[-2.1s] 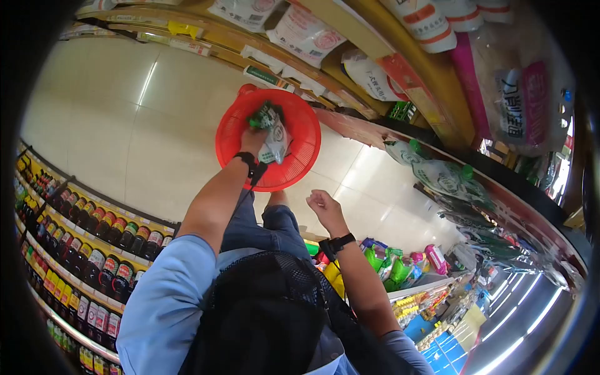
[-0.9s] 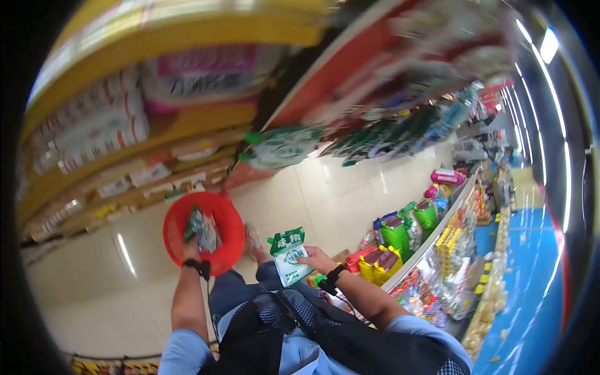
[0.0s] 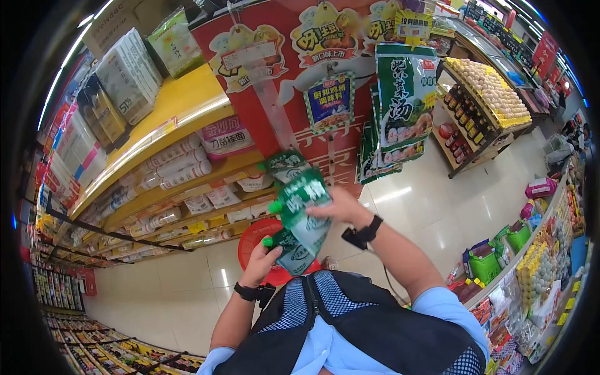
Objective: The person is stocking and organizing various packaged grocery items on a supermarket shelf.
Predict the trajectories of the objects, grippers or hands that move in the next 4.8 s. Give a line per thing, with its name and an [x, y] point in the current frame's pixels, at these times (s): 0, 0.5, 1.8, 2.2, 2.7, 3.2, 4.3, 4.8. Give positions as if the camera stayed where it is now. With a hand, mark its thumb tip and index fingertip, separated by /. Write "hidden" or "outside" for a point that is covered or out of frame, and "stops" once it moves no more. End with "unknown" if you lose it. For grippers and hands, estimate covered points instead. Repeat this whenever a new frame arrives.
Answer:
green and white MSG spout pouch: [305, 208] [284, 147] [281, 154] [282, 154] [328, 140] stops
green and white MSG spout pouch: [293, 252] [286, 244] [279, 247] [273, 222] [283, 173] [276, 136] [275, 149] [275, 149]
left hand: [282, 248]/[283, 243] [276, 248]/[277, 241] [264, 254]/[265, 246] [244, 221]/[244, 205] [254, 173]/[256, 159] [240, 144]/[247, 140] [264, 266]/[261, 272] [271, 254]/[268, 255]
right hand: [310, 212]/[305, 202] [283, 148]/[286, 140] [285, 149]/[292, 146] [309, 158]/[314, 160] [308, 188]/[303, 170] [303, 146]/[306, 142] [363, 269]/[366, 267] [331, 272]/[336, 272]

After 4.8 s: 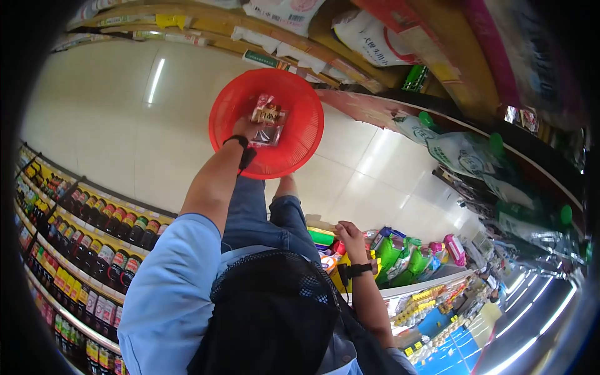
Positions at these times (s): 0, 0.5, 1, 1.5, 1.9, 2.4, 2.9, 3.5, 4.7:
red white-pepper packet: [267, 122] [332, 203] [455, 234] hidden [573, 275] [574, 280] [574, 278] [560, 279] [571, 262]
red white-pepper packet: hidden hidden [356, 210] [375, 217] [436, 260] [444, 273] [440, 261] [454, 283] [450, 273]
left hand: [264, 125]/[255, 119] [318, 210]/[329, 175] [362, 219]/[372, 201] [380, 232]/[386, 211] [443, 295]/[452, 264] [451, 306]/[460, 277] [448, 295]/[454, 264] [458, 320]/[472, 292] [457, 307]/[469, 280]
right hand: [339, 226]/[339, 224] [327, 221]/[336, 198] [445, 259]/[441, 241] unknown

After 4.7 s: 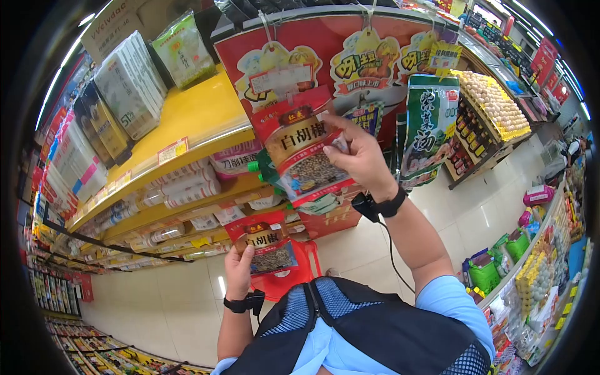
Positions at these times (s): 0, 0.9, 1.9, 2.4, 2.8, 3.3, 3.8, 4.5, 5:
red white-pepper packet: [262, 244] [299, 138] [300, 145] stops
left hand: [250, 247]/[252, 239] [280, 138]/[282, 129] [263, 330]/[264, 335] [229, 330]/[230, 333] [235, 339]/[237, 342] [247, 326]/[250, 329] [264, 336]/[265, 339] [270, 360]/[271, 362] [265, 351]/[268, 353]
right hand: [330, 152]/[325, 121] [366, 224]/[364, 215] [359, 285]/[361, 285] [309, 279]/[309, 280] [289, 293]/[294, 291] [301, 270]/[306, 268] [337, 255]/[341, 255] [323, 290]/[327, 289] [308, 281]/[310, 282]

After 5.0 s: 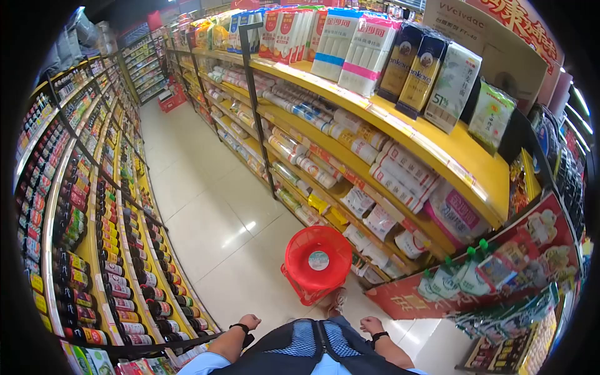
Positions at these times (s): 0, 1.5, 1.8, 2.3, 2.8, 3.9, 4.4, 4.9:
left hand: [261, 320]/[257, 322] [241, 265]/[238, 267] [240, 263]/[238, 264] [258, 251]/[257, 254] [308, 223]/[307, 225] [360, 217]/[359, 215] [347, 196]/[346, 191] [355, 197]/[356, 191]
right hand: [362, 321]/[361, 322] [336, 321]/[337, 324] [339, 295]/[339, 297] [383, 226]/[389, 229] [383, 217]/[392, 217] [373, 225]/[375, 221] [388, 226]/[392, 224] [362, 216]/[370, 210]

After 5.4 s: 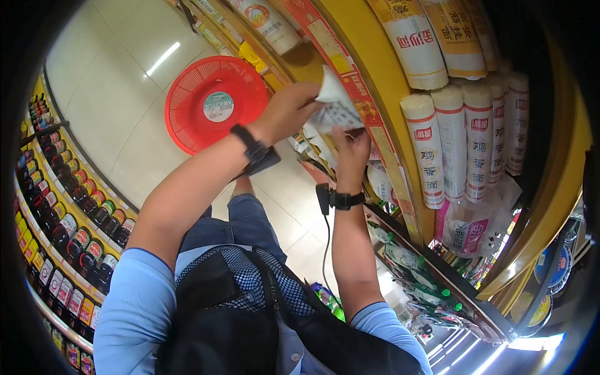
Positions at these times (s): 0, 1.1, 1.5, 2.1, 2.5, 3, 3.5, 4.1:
left hand: [319, 107]/[325, 94] [332, 95]/[337, 81] [344, 90]/[354, 74] [219, 138]/[214, 132] [153, 237]/[152, 238] [112, 232]/[115, 234] [109, 230]/[110, 230] [66, 150]/[69, 150]
right hand: [333, 128]/[348, 115] [338, 110]/[349, 101] [353, 107]/[358, 102] [285, 166]/[283, 158] [277, 183]/[276, 187] [182, 194]/[193, 189] [213, 182]/[223, 185] [146, 79]/[154, 83]

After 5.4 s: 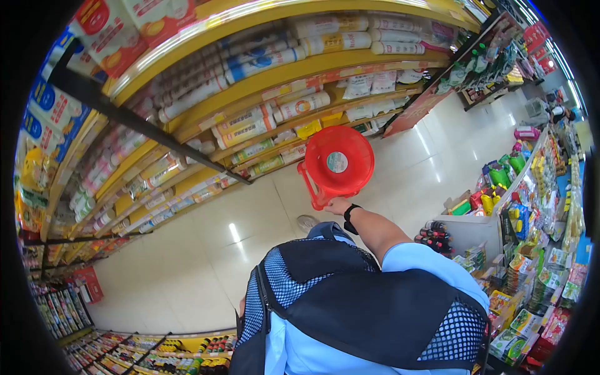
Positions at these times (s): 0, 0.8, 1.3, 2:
left hand: [255, 300]/[255, 300] [213, 234]/[215, 236] [209, 289]/[210, 290] [208, 304]/[213, 306]
right hand: [325, 209]/[330, 209] [337, 249]/[344, 257] [296, 217]/[303, 216] [223, 207]/[230, 203]

